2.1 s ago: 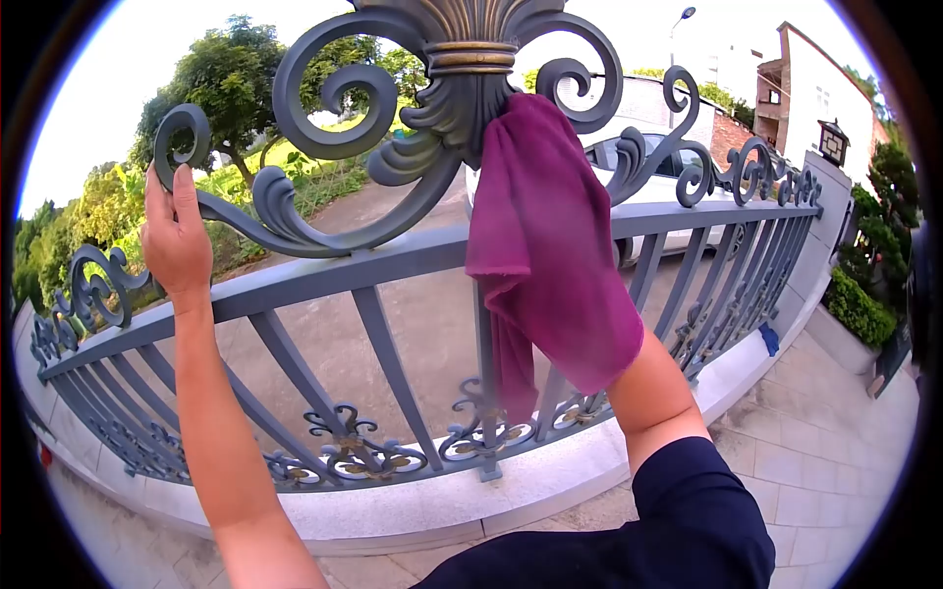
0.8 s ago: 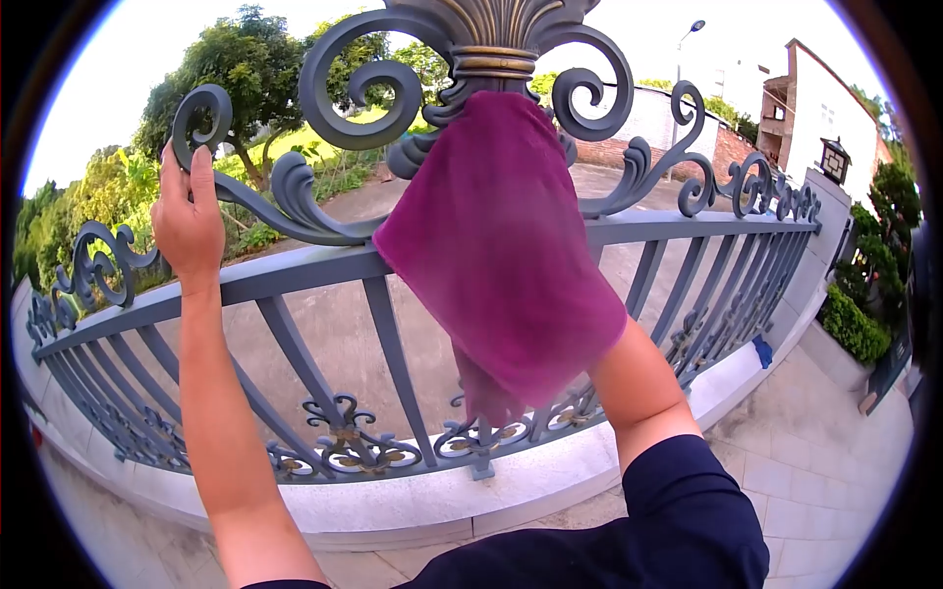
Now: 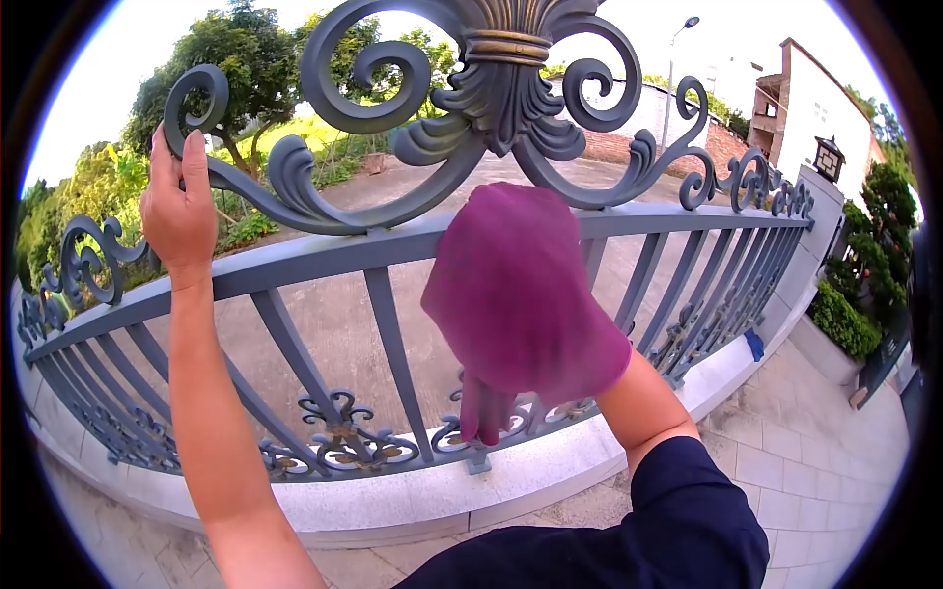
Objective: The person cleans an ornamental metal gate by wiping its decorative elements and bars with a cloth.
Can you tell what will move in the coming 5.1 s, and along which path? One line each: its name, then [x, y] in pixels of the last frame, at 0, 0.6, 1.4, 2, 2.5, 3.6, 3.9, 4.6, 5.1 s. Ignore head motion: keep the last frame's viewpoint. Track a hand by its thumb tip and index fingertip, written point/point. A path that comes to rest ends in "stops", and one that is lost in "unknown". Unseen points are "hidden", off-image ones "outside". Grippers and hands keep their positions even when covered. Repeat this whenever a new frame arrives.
purple cloth: [519, 294] [535, 280] [538, 224] [552, 219] [540, 218] [550, 215] [528, 231] [557, 246] [564, 224]
left hand: [194, 136]/[174, 122] [197, 136]/[174, 119] [197, 137]/[176, 119] [198, 139]/[172, 118] [199, 143]/[176, 119] [210, 150]/[179, 124] stops
right hand: [469, 287]/[475, 225] [475, 279]/[483, 217] [489, 169]/[497, 114] [503, 174]/[511, 125] [492, 180]/[501, 129] [506, 166]/[518, 117] [482, 185]/[489, 140] [511, 177]/[505, 125] [542, 172]/[529, 127]

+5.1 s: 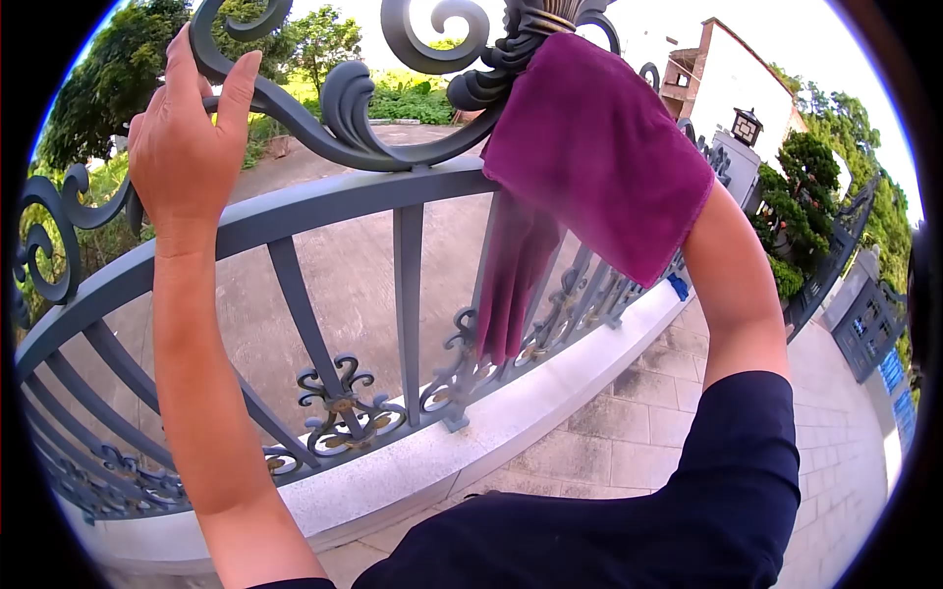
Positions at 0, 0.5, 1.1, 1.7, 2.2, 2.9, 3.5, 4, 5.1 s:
purple cloth: [586, 165] [571, 163] [555, 168] [578, 185] [569, 176] [521, 193] [587, 154] [568, 170] [564, 152]
left hand: [256, 64]/[209, 27] [256, 61]/[203, 25] [252, 66]/[210, 26] [251, 78]/[193, 31] [255, 81]/[195, 32] [259, 80]/[201, 32] [230, 539]/[189, 449] unknown
right hand: [570, 124]/[562, 89] [560, 98]/[552, 77] [541, 102]/[541, 76] [555, 113]/[549, 89] [577, 82]/[565, 68] [504, 91]/[495, 91] [556, 140]/[540, 108] [524, 104]/[514, 63] [524, 160]/[487, 103]

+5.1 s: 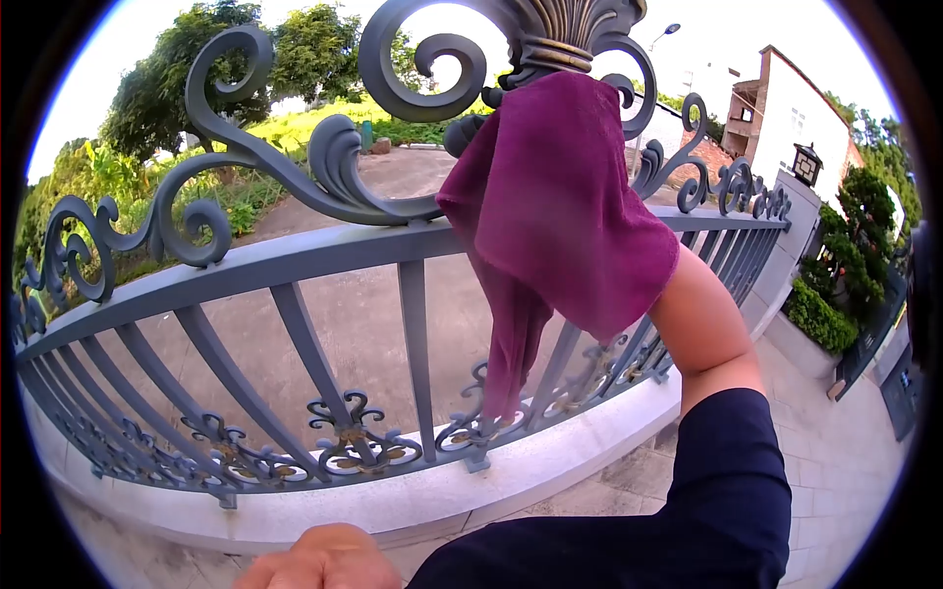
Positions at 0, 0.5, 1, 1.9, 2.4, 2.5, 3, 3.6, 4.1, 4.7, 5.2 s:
purple cloth: [557, 214] [616, 182] [564, 216] [642, 190] [549, 234] [534, 233] [600, 191] [571, 202] [588, 198] [569, 209] [573, 188]
right hand: [502, 227]/[472, 157] [584, 199]/[551, 155] [519, 161]/[488, 133] [585, 229]/[558, 177] [486, 193]/[482, 146] [473, 172]/[473, 135] [567, 177]/[545, 130] [538, 187]/[515, 136] [546, 186]/[523, 135] [524, 208]/[501, 151] [558, 193]/[529, 127]

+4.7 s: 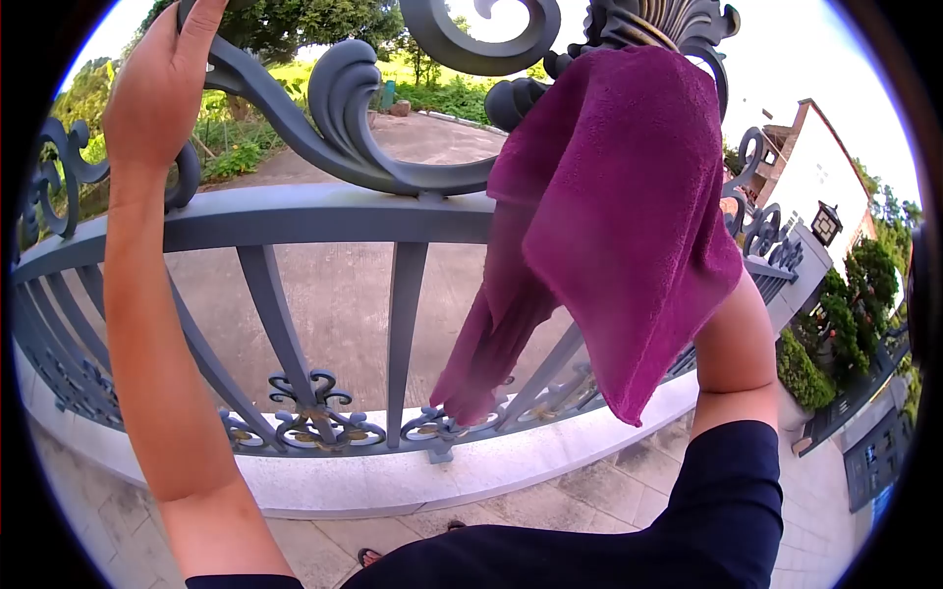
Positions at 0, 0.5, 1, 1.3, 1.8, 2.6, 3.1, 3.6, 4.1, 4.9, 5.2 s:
purple cloth: [616, 221] [630, 199] [627, 211] [643, 257] [625, 245] [636, 290] [506, 399] [416, 188] [449, 261] [443, 115] [422, 112]
left hand: [202, 15]/[201, 4] outside/[210, 23] outside/[209, 29] outside/[216, 21] outside/[211, 19] [330, 234]/[291, 161] [458, 325]/[430, 261] [494, 188]/[493, 117] [486, 250]/[472, 173] [474, 78]/[534, 13] [457, 75]/[499, 3]
right hand: [564, 207]/[550, 133] [612, 201]/[594, 113] [607, 211]/[592, 117] [590, 231]/[581, 129] [601, 238]/[598, 137] [582, 268]/[623, 128] [487, 457]/[461, 421] [717, 247]/[739, 227] [684, 179]/[707, 160] [694, 185]/[714, 163] [692, 182]/[715, 163]

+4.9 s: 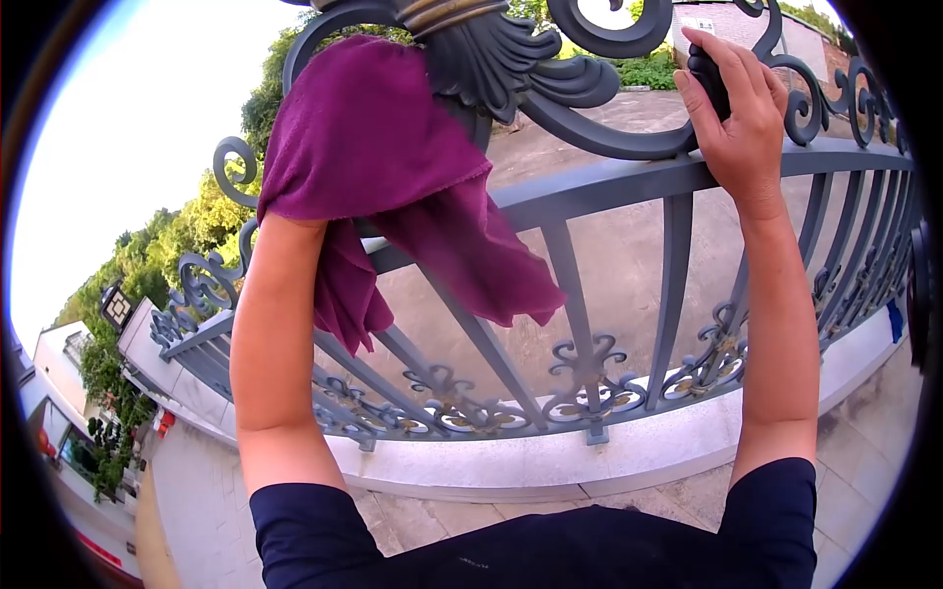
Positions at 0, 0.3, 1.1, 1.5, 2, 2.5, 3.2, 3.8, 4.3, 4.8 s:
purple cloth: [390, 169] [384, 172] [384, 199] [434, 249] [478, 233] [470, 180] [432, 217] [471, 222] [469, 240] [502, 261]
left hand: [403, 125]/[390, 56] [397, 128]/[375, 64] [414, 124]/[369, 82] [492, 231]/[443, 165] [545, 220]/[500, 142] [527, 167]/[489, 106] [490, 189]/[455, 142] [523, 204]/[478, 140] [496, 215]/[471, 163] [544, 255]/[509, 188]

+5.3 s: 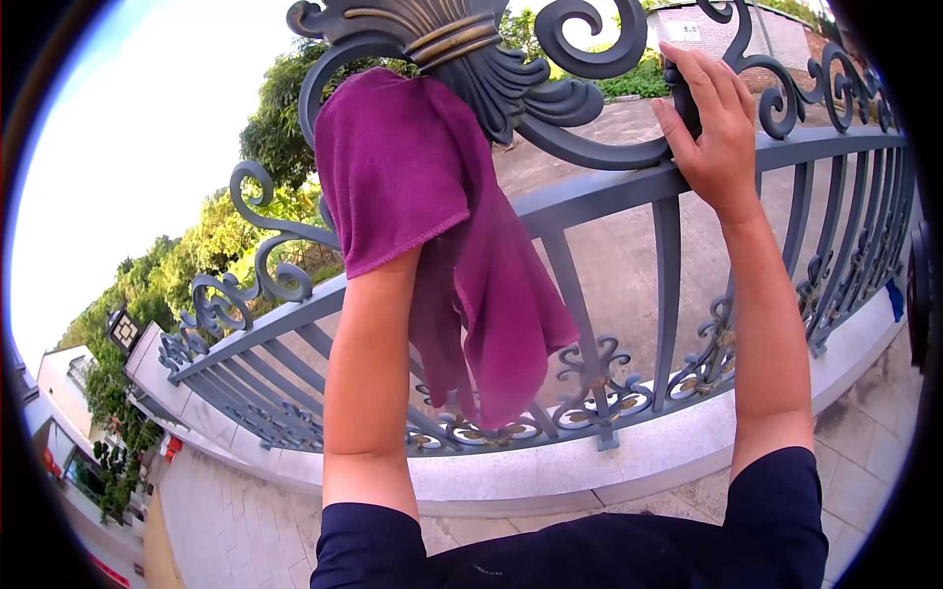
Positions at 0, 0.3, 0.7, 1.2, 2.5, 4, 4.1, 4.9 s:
purple cloth: [427, 206] [414, 183] [399, 184] [406, 183] [458, 280] [507, 257] [505, 286] [526, 272]
left hand: [444, 141]/[402, 91] [427, 137]/[402, 90] [404, 171]/[389, 107] [415, 171]/[393, 107] [458, 223]/[411, 189] [543, 233]/[500, 178] [533, 258]/[498, 200] [577, 260]/[525, 198]
right hand: [667, 99]/[663, 49] [667, 99]/[664, 49] [667, 100]/[664, 52] [664, 99]/[663, 48] [669, 103]/[669, 50] [666, 105]/[668, 54] [669, 105]/[669, 52] [641, 75]/[673, 58]

